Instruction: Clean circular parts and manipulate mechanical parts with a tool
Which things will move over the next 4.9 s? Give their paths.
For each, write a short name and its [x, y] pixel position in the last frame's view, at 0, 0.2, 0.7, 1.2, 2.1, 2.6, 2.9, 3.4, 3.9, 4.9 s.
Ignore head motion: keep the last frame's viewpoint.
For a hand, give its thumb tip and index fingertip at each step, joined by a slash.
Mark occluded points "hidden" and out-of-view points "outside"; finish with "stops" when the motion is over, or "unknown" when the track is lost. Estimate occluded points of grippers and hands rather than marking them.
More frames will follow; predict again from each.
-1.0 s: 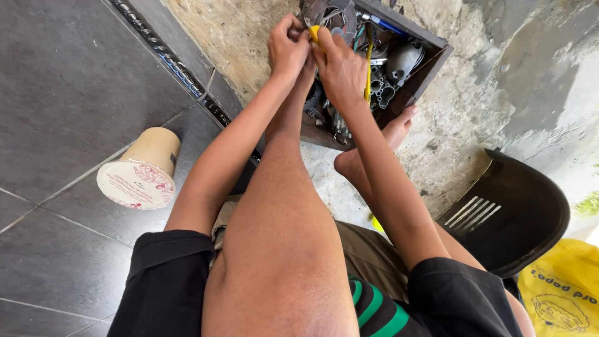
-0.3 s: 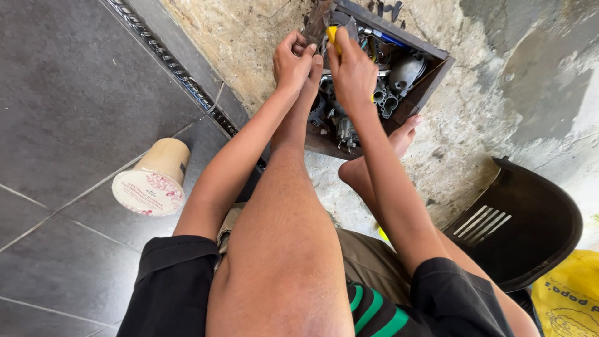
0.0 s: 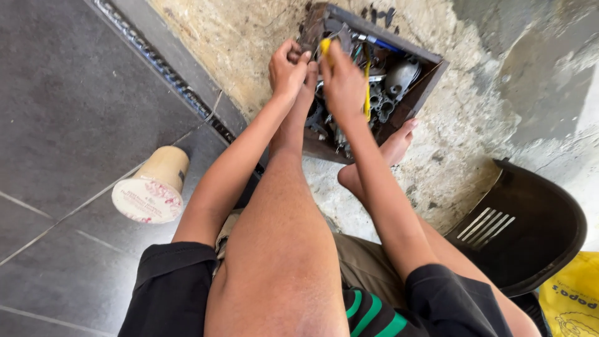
yellow utility knife: [327, 48] [326, 47] [326, 46] [320, 46] [325, 48] [327, 47] [326, 47] [330, 34] [327, 49] [330, 23]
dark circular metal plate: [331, 40] [330, 41] [328, 39] [326, 33] [332, 33] [333, 30] [332, 29] [330, 27] [331, 31] [326, 33]
left hand: [307, 54]/[301, 60] [307, 55]/[299, 63] [307, 38]/[305, 38] [302, 42]/[297, 49] [310, 36]/[304, 40] [310, 33]/[303, 37] [308, 34]/[303, 39] [308, 34]/[302, 38] [308, 38]/[301, 41] [305, 36]/[299, 42]
right hand: [325, 52]/[326, 60] [323, 54]/[331, 61] [322, 54]/[332, 52] [319, 54]/[327, 56] [322, 57]/[331, 60] [323, 53]/[331, 56] [322, 53]/[330, 57] [325, 36]/[332, 46] [324, 55]/[331, 60] [323, 24]/[331, 29]

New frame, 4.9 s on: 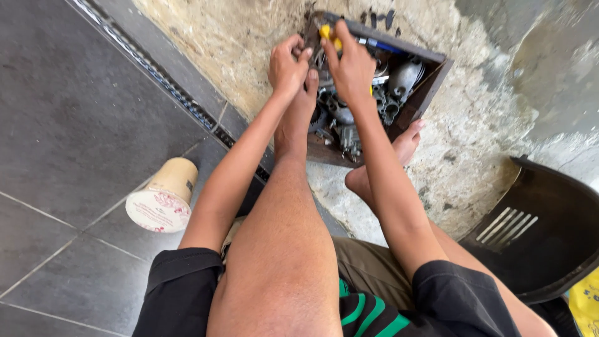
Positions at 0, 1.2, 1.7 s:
yellow utility knife: [330, 36] [332, 62] [328, 49]
right hand: [323, 38]/[331, 42] [322, 61]/[329, 63] [324, 46]/[330, 53]

